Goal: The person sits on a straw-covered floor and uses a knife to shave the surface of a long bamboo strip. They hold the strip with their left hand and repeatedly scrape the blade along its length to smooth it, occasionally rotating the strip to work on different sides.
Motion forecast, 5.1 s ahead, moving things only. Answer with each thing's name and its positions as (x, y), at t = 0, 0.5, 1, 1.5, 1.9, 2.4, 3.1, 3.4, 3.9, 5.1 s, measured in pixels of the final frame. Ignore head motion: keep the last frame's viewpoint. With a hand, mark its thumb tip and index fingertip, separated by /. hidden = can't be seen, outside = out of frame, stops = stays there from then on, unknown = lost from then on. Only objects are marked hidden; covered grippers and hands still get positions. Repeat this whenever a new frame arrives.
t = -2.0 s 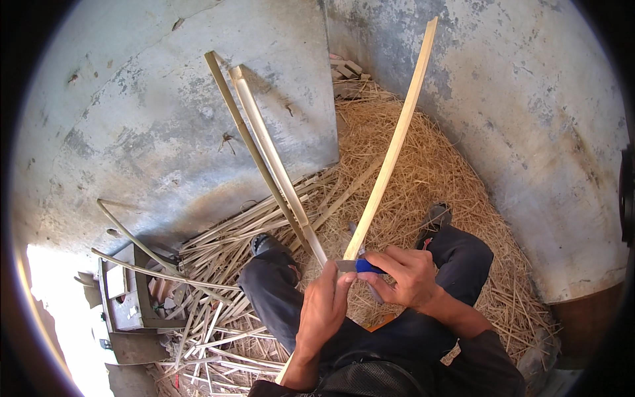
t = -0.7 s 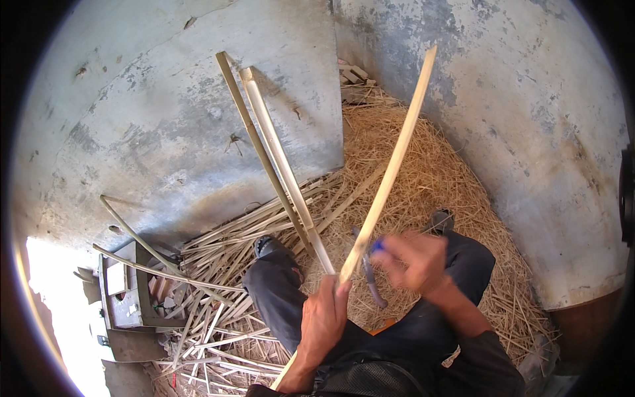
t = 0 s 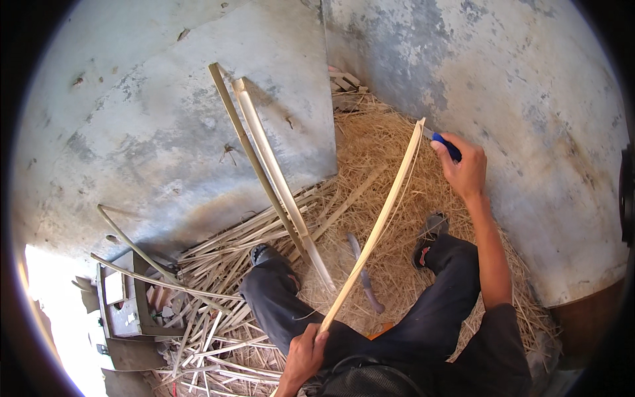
long split bamboo strip: (369, 246) (326, 230) (377, 207) (386, 201) (383, 204) (381, 202) (378, 197) (378, 197) (358, 182) (361, 188)
blue-handled utility knife: (443, 144) (443, 143) (407, 195) (409, 197) (406, 185) (407, 188) (412, 190) (413, 190) (365, 250) (361, 256)
left hand: (324, 331)/(322, 331) (296, 315)/(307, 327) (330, 267)/(345, 304) (340, 264)/(356, 306) (354, 275)/(366, 282) (344, 273)/(361, 289) (338, 276)/(355, 289) (335, 276)/(353, 290) (350, 272)/(340, 260) (346, 266)/(341, 264)
right hand: (434, 141)/(439, 136) (430, 141)/(435, 141) (387, 202)/(374, 186) (398, 201)/(374, 184) (381, 192)/(379, 188) (386, 187)/(373, 186) (392, 186)/(379, 192) (393, 187)/(378, 191) (358, 263)/(359, 243) (358, 265)/(362, 248)

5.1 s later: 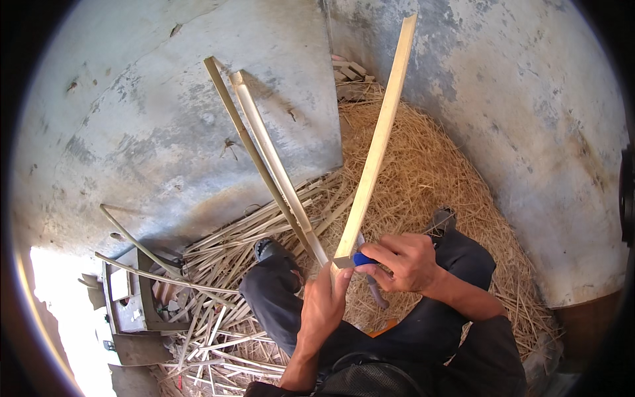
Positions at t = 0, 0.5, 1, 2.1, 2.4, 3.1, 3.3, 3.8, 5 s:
long split bamboo strip: (365, 187) (364, 213) (359, 234) (342, 207) (365, 199) (401, 207) (394, 211) (331, 199) (393, 175)
blue-handled utility knife: (363, 259) (390, 214) (412, 167) (413, 148) (430, 151) (472, 150) (479, 152) (480, 147) (383, 255)
long thin bamboo shaving: hidden hidden (344, 146) (344, 146) (344, 146) (435, 148) (427, 154) (429, 145) hidden
left hand: (347, 269)/(343, 265) (345, 293)/(335, 293) (333, 320)/(325, 318) (332, 289)/(325, 293) (349, 280)/(339, 285) (376, 284)/(361, 289) (369, 286)/(352, 287) (322, 277)/(309, 288) (338, 266)/(358, 278)
right hand: (359, 269)/(365, 251) (380, 222)/(391, 207) (400, 172)/(410, 157) (402, 147)/(402, 145) (412, 150)/(414, 134) (458, 135)/(452, 123) (461, 137)/(455, 132) (462, 136)/(459, 131) (376, 268)/(384, 247)

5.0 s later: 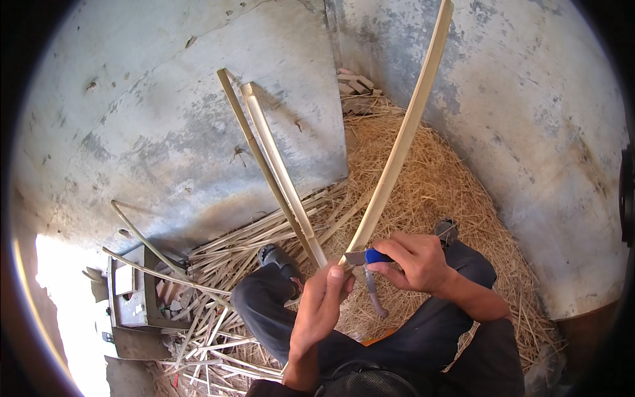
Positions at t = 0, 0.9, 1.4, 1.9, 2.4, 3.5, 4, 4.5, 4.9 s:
long split bamboo strip: (387, 182) (378, 196) (373, 188) (378, 199) (372, 217) (372, 204) (372, 236) (358, 260) (330, 222)
blue-handled utility knife: (375, 256) (402, 211) (372, 253) (393, 223) (403, 222) (371, 250) (418, 184) (452, 126) (406, 218)
left hand: (333, 265)/(352, 278) (344, 268)/(354, 272) (344, 263)/(345, 261) (353, 271)/(347, 272) (350, 284)/(338, 285) (350, 272)/(339, 273) (342, 306)/(333, 305) (322, 329)/(317, 333) (298, 298)/(319, 319)
right hand: (368, 268)/(376, 248) (388, 225)/(399, 211) (364, 264)/(372, 245) (382, 233)/(392, 216) (390, 231)/(399, 216) (363, 261)/(372, 245) (406, 190)/(413, 181) (433, 127)/(438, 130) (402, 227)/(407, 219)

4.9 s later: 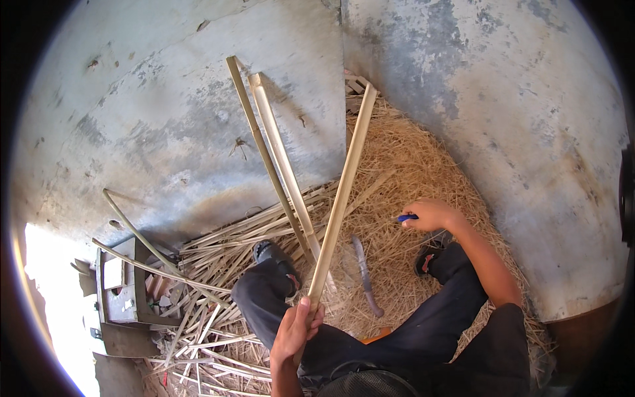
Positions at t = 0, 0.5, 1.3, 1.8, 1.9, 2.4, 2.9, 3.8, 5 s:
long split bamboo strip: (335, 218) (380, 196) (362, 199) (344, 184) (346, 183) (349, 182) (352, 179) (373, 172) (381, 198)
blue-handled utility knife: (407, 217) (417, 204) (407, 230) (394, 245) (391, 251) (404, 237) (395, 226) (367, 263) (416, 200)
left hand: (303, 295)/(323, 317) (330, 270)/(355, 289) (327, 264)/(348, 281) (360, 271)/(339, 256) (363, 270)/(342, 252) (360, 267)/(343, 256) (354, 258)/(343, 261) (379, 269)/(362, 247) (376, 270)/(360, 270)
right hand: (403, 226)/(406, 219) (397, 213)/(389, 213) (401, 243)/(409, 224) (385, 258)/(380, 247) (383, 264)/(379, 256) (393, 248)/(386, 232) (387, 236)/(387, 226) (367, 273)/(368, 255) (406, 205)/(414, 193)

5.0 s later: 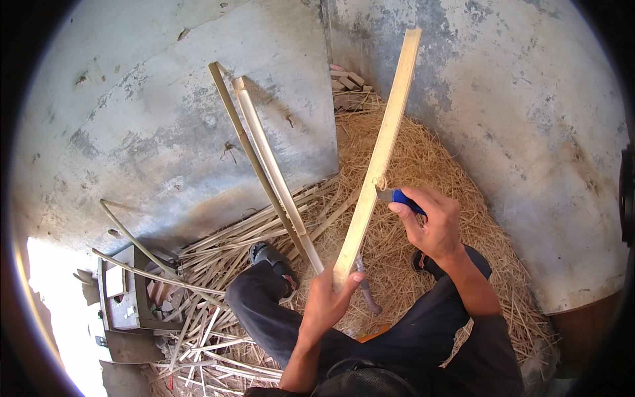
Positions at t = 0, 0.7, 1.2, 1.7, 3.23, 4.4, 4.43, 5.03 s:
long split bamboo strip: (368, 197) (369, 209) (350, 227) (340, 245) (358, 185) (356, 219) (357, 221) (337, 254)
blue-handled utility knife: (403, 198) (401, 198) (396, 168) (401, 117) (358, 259) (390, 201) (392, 194) (452, 107)
left hand: (364, 271)/(350, 270) (349, 282)/(335, 273) (332, 307)/(321, 302) (319, 324)/(316, 324) (347, 263)/(337, 264) (334, 296)/(325, 295) (334, 299)/(325, 298) (316, 327)/(309, 330)
right hand: (392, 204)/(401, 191) (388, 206)/(399, 191) (385, 173)/(392, 161) (388, 117)/(394, 116) (355, 271)/(359, 252) (381, 208)/(390, 195) (384, 202)/(392, 188) (437, 101)/(440, 106)

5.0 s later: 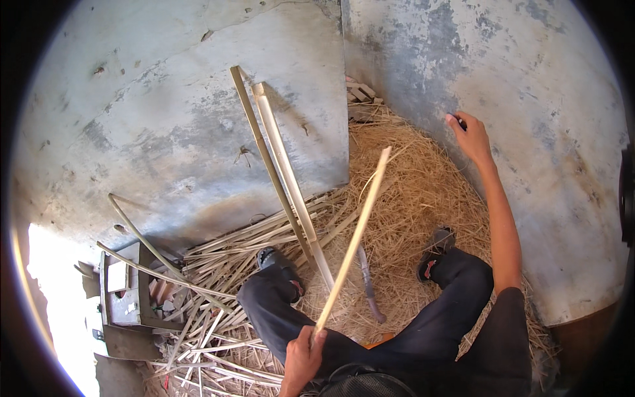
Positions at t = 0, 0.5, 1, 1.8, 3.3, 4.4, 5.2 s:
long split bamboo strip: (347, 260) (373, 211) (392, 208) (393, 212) (380, 245) (366, 270) (381, 209)
blue-handled utility knife: (459, 121) (393, 262) (383, 276) (387, 275) (415, 237) (479, 131) (376, 274)
left hand: (324, 331)/(317, 334) (352, 289)/(337, 281) (372, 282)/(352, 269) (373, 283)/(354, 275) (354, 311)/(338, 305) (326, 345)/(318, 344) (354, 286)/(358, 284)
right hand: (446, 116)/(449, 120) (385, 270)/(393, 254) (377, 285)/(383, 267) (380, 284)/(387, 267) (402, 246)/(411, 233) (465, 127)/(469, 131) (371, 284)/(377, 267)

